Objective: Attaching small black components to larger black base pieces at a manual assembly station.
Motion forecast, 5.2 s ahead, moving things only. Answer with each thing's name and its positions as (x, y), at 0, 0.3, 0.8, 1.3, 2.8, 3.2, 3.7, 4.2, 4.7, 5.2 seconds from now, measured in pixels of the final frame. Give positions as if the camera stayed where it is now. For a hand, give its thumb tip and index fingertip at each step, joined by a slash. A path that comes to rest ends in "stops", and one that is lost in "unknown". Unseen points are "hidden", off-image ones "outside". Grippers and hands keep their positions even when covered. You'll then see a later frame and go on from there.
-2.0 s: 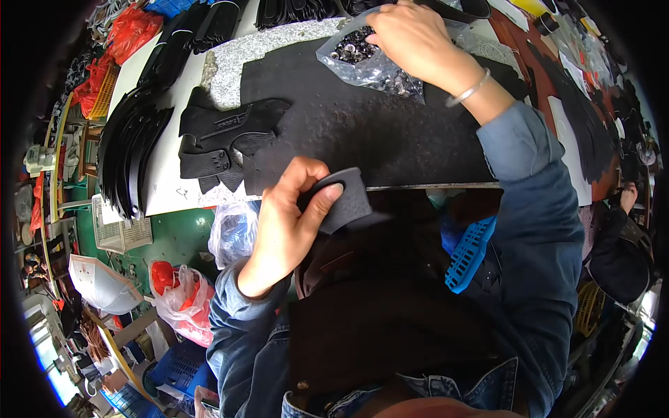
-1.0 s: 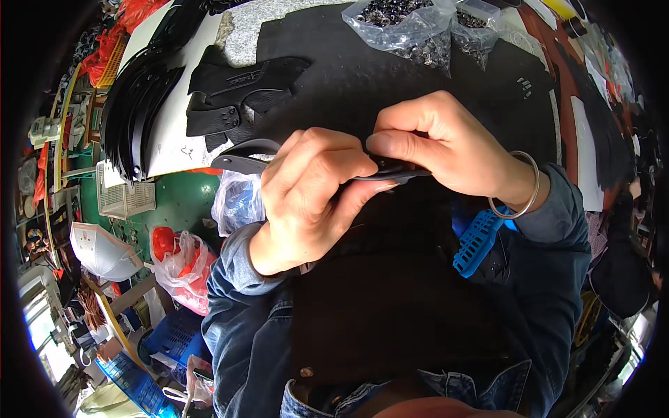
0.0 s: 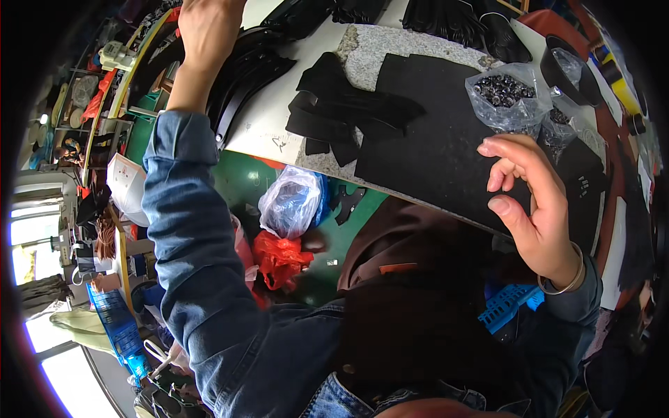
black riveted leather assembly: (240, 57) (252, 86) stops
large black embossed leather piece: (355, 104) (355, 104) (360, 111) (421, 88) (487, 207) (482, 203) (483, 206) (467, 193) stops
small black curved leather strap: (329, 127) (329, 127) (323, 128) (346, 90) (493, 169) (505, 167) stops
left hand: outside (303, 53)/(296, 40) (363, 72)/(334, 47) (424, 114)/(424, 61) (416, 200)/(439, 181) (416, 207)/(452, 181) (417, 212)/(446, 198) (441, 194)/(457, 180) (462, 206)/(472, 183) (453, 201)/(461, 183)
right hand: (486, 201)/(491, 144) (544, 186)/(541, 150) (568, 195)/(567, 174) (590, 197)/(591, 177) (537, 165)/(525, 148) (564, 114)/(567, 115) (558, 107)/(552, 100) (508, 199)/(510, 197) (476, 214)/(495, 207) (478, 209)/(500, 200)

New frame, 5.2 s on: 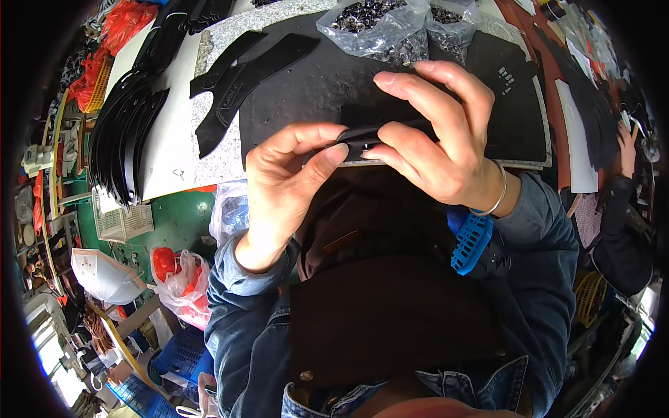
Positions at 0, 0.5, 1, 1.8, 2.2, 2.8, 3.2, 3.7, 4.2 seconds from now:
large black embossed leather piece: (361, 141) (332, 144) (378, 145) (356, 166) (345, 165) (355, 169) (355, 153) (345, 150) (334, 168)
small black curved leather strap: (371, 115) (371, 115) (371, 115) (369, 158) (343, 158) (346, 254) (362, 211) (364, 206) (364, 199)
left hand: (339, 154)/(338, 131) (355, 156)/(339, 138) (362, 176)/(351, 158) (362, 175)/(342, 158) (344, 167)/(325, 152) (334, 174)/(321, 165) (342, 160)/(330, 155) (348, 153)/(331, 146) (359, 178)/(331, 164)
right hand: (374, 149)/(393, 128) (357, 138)/(365, 111) (360, 14)/(357, 13) (359, 179)/(376, 158) (354, 180)/(374, 159) (439, 16)/(438, 15) (443, 2)/(445, 2) (379, 119)/(385, 110) (372, 158)/(396, 147)

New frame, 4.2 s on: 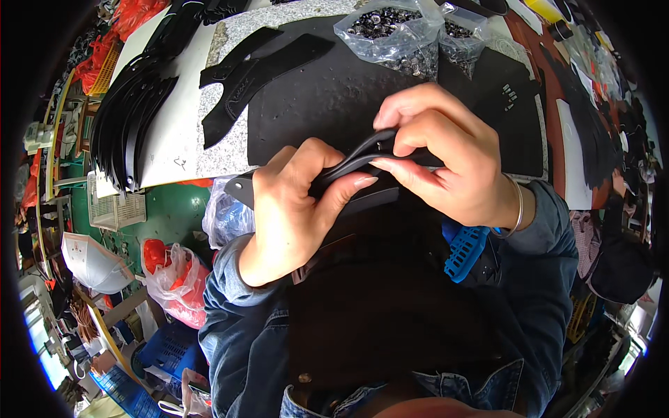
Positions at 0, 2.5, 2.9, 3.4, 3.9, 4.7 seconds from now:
large black embossed leather piece: (355, 165) (183, 198) (125, 108) (144, 119) stops
small black curved leather strap: (371, 201) (230, 205) (140, 105) hidden hidden hidden
large black embossed leather piece: (248, 80) (248, 80) (248, 80) (246, 75) (386, 125) (382, 130)
small black curved leather strap: (236, 55) (236, 55) (236, 55) (215, 55) (376, 79) (379, 85)
left hand: (366, 181)/(340, 165) (233, 104)/(202, 99) (116, 65)/(112, 60) (212, 110)/(194, 109) (326, 148)/(313, 123) (303, 180)/(319, 158)
right hand: (382, 162)/(407, 153) (366, 154)/(346, 90) (409, 109)/(381, 65) (532, 68)/(531, 57) (516, 92)/(507, 84) (452, 28)/(452, 26)

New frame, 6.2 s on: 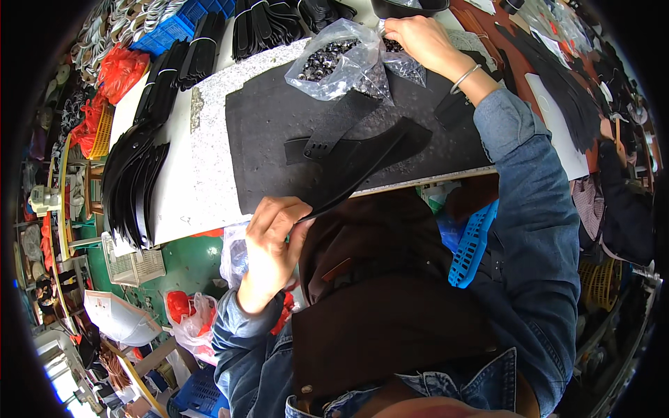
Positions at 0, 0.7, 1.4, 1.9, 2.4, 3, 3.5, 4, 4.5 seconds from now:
large black embossed leather piece: (355, 172) (310, 189) (294, 200) (334, 195) (347, 190) (316, 200) (309, 205) (305, 197) (323, 179)
small black curved leather strap: (340, 123) (340, 123) (340, 123) (340, 123) (340, 123) (322, 187) (332, 191) (320, 188) (344, 236)
left hand: (308, 220)/(306, 210) (302, 190)/(299, 174) (324, 206)/(311, 185) (329, 218)/(319, 207) (333, 216)/(324, 205) (328, 199)/(312, 194) (329, 207)/(313, 197) (318, 200)/(296, 189) (306, 193)/(294, 185)
right hand: (388, 33)/(388, 29) (345, 170)/(346, 163) (317, 191)/(316, 168) (335, 47)/(336, 45) (327, 55)/(325, 50) (321, 180)/(321, 179) (324, 224)/(326, 188) (321, 214)/(334, 188) (359, 91)/(358, 88)

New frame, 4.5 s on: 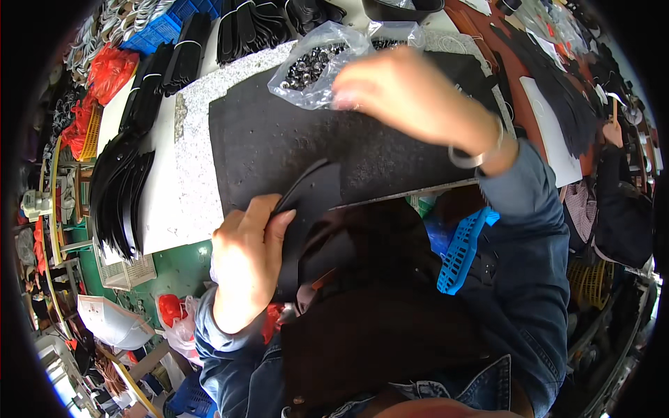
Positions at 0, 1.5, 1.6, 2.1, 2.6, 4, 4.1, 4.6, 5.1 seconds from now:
large black embossed leather piece: (303, 209) (308, 203) (304, 209) (304, 222) (305, 222) (313, 248) (310, 251) (287, 294) (259, 282)
small black curved leather strap: (329, 253) (338, 241) (334, 243) (325, 241) (321, 242) (343, 250) (346, 256) (284, 308) (288, 296)
left hand: (289, 210)/(277, 202) (292, 199)/(286, 198) (295, 205)/(289, 204) (311, 234)/(288, 229) (298, 210)/(280, 204) (330, 251)/(299, 243) (331, 251)/(302, 240) (366, 278)/(344, 269) (261, 302)/(251, 290)
right hand: (344, 101)/(344, 97) (337, 169)/(325, 154) (328, 184)/(318, 170) (335, 200)/(349, 195) (313, 66)/(318, 56) (303, 230)/(326, 226) (308, 235)/(327, 226) (352, 283)/(353, 255) (355, 223)/(327, 198)

